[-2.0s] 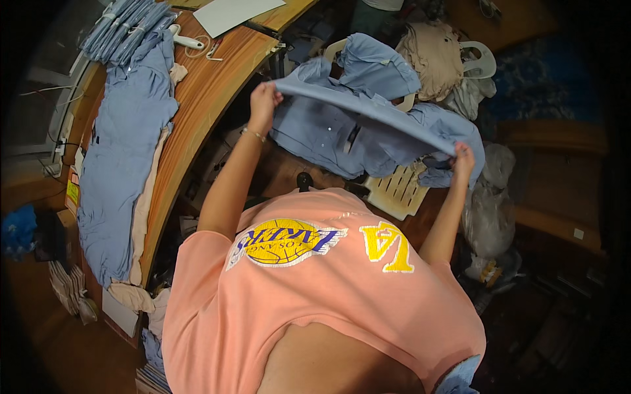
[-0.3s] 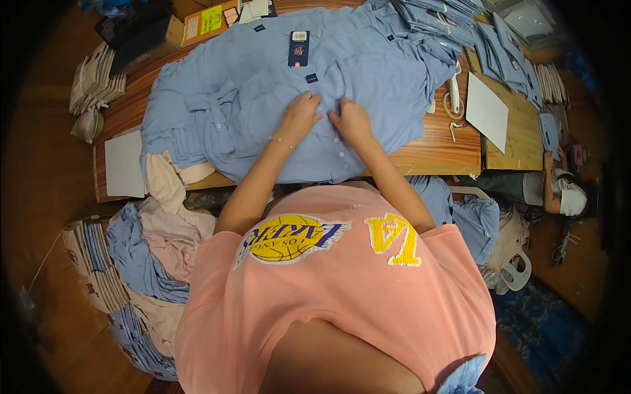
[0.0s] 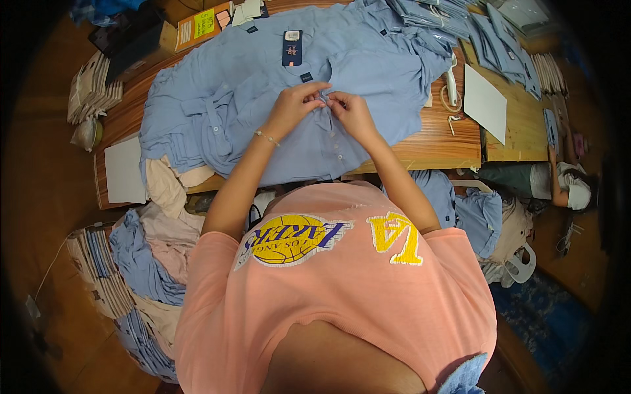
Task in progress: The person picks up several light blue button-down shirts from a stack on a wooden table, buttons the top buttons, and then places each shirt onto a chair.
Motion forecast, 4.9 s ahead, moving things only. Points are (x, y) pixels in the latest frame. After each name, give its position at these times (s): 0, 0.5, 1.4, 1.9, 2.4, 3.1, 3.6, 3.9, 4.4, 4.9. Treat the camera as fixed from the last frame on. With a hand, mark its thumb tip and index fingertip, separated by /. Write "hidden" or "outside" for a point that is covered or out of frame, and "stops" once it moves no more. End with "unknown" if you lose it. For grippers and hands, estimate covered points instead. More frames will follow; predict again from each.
light blue button-down shirt: (311, 126) (254, 70) (304, 87) (294, 95) (295, 96) (303, 89) (296, 94) stops
left hand: (324, 104)/(322, 96) outside (274, 120)/(270, 112) (273, 129)/(272, 119) (276, 130)/(276, 121) (305, 135)/(301, 121) (285, 140)/(284, 130) (277, 139)/(277, 128) (275, 132)/(273, 119) (273, 133)/(260, 122)
right hand: (328, 103)/(327, 100) (271, 15)/(270, 13) (329, 107)/(331, 98) (336, 117)/(338, 110) unknown

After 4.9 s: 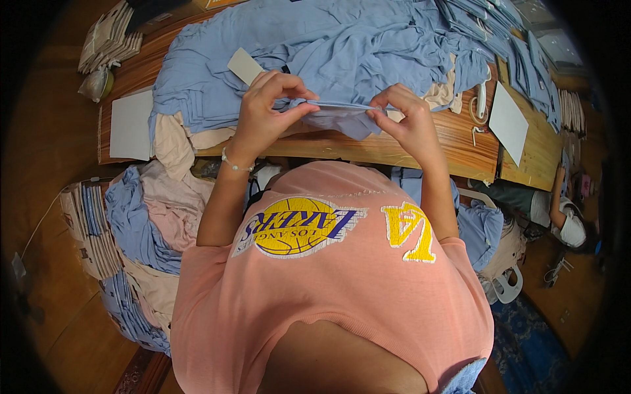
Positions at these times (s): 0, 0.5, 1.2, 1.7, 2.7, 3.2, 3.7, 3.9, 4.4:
light blue button-down shirt: (340, 69) (333, 87) (308, 75) (315, 65) (408, 193) (464, 289) (456, 195) stops
light blue button-down shirt: (222, 49) (222, 49) (222, 49) (222, 49) (222, 49) (222, 49) (222, 49) (222, 49) (311, 69)
left hand: (310, 105)/(301, 90) (278, 103)/(278, 85) (188, 57)/(181, 52) (227, 34)/(220, 37) (335, 123)/(352, 120) (489, 208)/(489, 208) (377, 165)/(370, 148) (351, 167)/(346, 157) (255, 102)/(253, 94)
right hand: (374, 113)/(377, 107) (356, 56)/(357, 47) (474, 24)/(480, 19) (394, 36)/(403, 43) (491, 295)/(494, 283) (458, 331)/(460, 327) (378, 273)/(374, 272) (404, 247)/(400, 246) (376, 99)/(377, 95)

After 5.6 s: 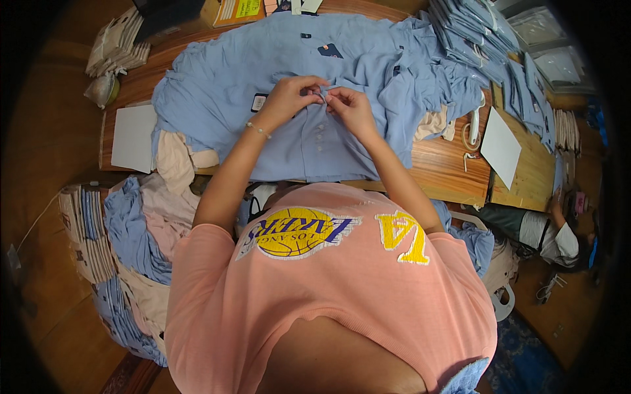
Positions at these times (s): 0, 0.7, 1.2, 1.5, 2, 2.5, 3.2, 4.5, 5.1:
light blue button-down shirt: (320, 123) outside (327, 87) (327, 91) (342, 98) (351, 93) (342, 101) (337, 98) (334, 100)
right hand: (326, 98)/(324, 97) (451, 2)/outside (329, 113)/(329, 105) (310, 126)/(307, 115) (368, 125)/(369, 112) (376, 128)/(379, 123) (367, 148)/(371, 143) (360, 143)/(362, 137) (360, 145)/(362, 138)

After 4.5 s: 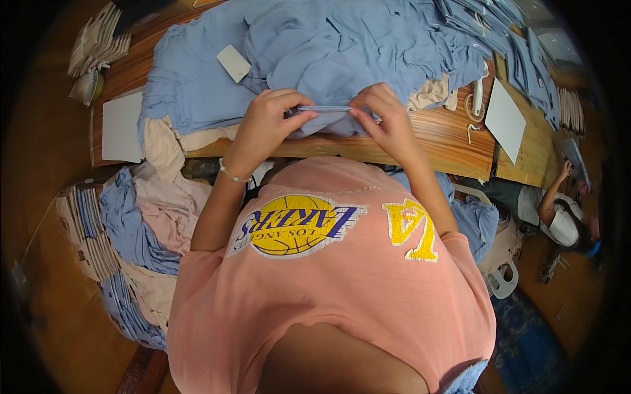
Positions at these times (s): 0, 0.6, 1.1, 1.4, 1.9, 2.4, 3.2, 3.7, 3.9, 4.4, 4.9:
light blue button-down shirt: (325, 64) (322, 66) (322, 66) (318, 70) (330, 57) (321, 71) (442, 190) (439, 180) (466, 239) (463, 273) (410, 184)
left hand: (313, 116)/(308, 106) (310, 120)/(303, 109) (308, 127)/(295, 117) (293, 120)/(292, 104) unknown
right hand: (355, 112)/(356, 106) (355, 114)/(357, 107) (355, 122)/(354, 113) (354, 66)/(353, 55) (489, 14)/(487, 5) (392, 67)/(401, 79) (529, 257)/(528, 241) (497, 259)/(499, 244) (485, 316)/(494, 302) (466, 341)/(469, 335) (433, 310)/(434, 305)

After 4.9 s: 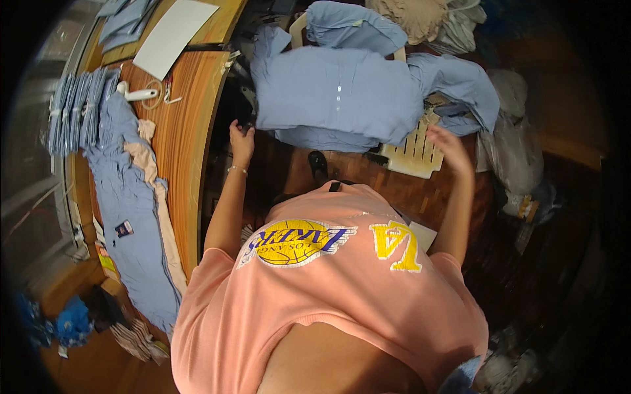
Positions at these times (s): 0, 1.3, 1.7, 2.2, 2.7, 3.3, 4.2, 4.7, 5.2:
light blue button-down shirt: (133, 212) (133, 212) (133, 212) (133, 212) (135, 253) (120, 286) (125, 271) (124, 268) (125, 259)
left hand: (249, 127)/(237, 120) (196, 260)/(197, 251) (122, 255)/(119, 249) (130, 244)/(127, 243) (122, 246)/(118, 244) (96, 276)/(94, 274) (122, 279)/(124, 278) (127, 279)/(125, 276) (134, 272)/(130, 269)
right hand: (442, 133)/(438, 127) (261, 135)/(256, 128) (110, 245)/(111, 241) (110, 232)/(115, 225) (124, 238)/(125, 236) (113, 269)/(113, 263) (131, 266)/(125, 260) (122, 260)/(122, 256) (126, 265)/(123, 261)

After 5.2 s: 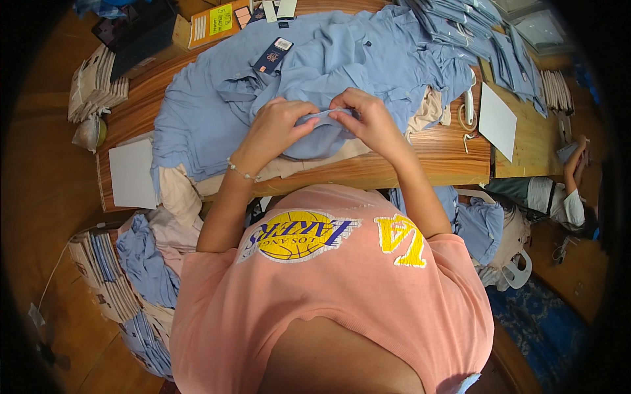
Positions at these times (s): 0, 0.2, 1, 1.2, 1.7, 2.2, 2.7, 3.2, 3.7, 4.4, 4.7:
light blue button-down shirt: (320, 98) (318, 100) (318, 100) (317, 100) (316, 98) (315, 98) (316, 101) (317, 102) (322, 109) (332, 88) (324, 90)
left hand: (314, 125)/(312, 114) (298, 127)/(299, 114) (295, 119)/(290, 115) (293, 115)/(285, 114) (289, 112)/(286, 103) (288, 113)/(289, 105) (289, 125)/(270, 109) (290, 126)/(270, 100) (239, 155)/(237, 141) (175, 30)/(167, 30) (222, 103)/(217, 101)
right hand: (335, 115)/(336, 107) (343, 112)/(346, 108) (346, 115)/(348, 110) (345, 114)/(347, 109) (344, 107)/(347, 102) (343, 108)/(346, 104) (344, 117)/(348, 112) (344, 122)/(347, 116) (450, 106)/(451, 107) (499, 30)/(497, 23) (433, 80)/(430, 80)

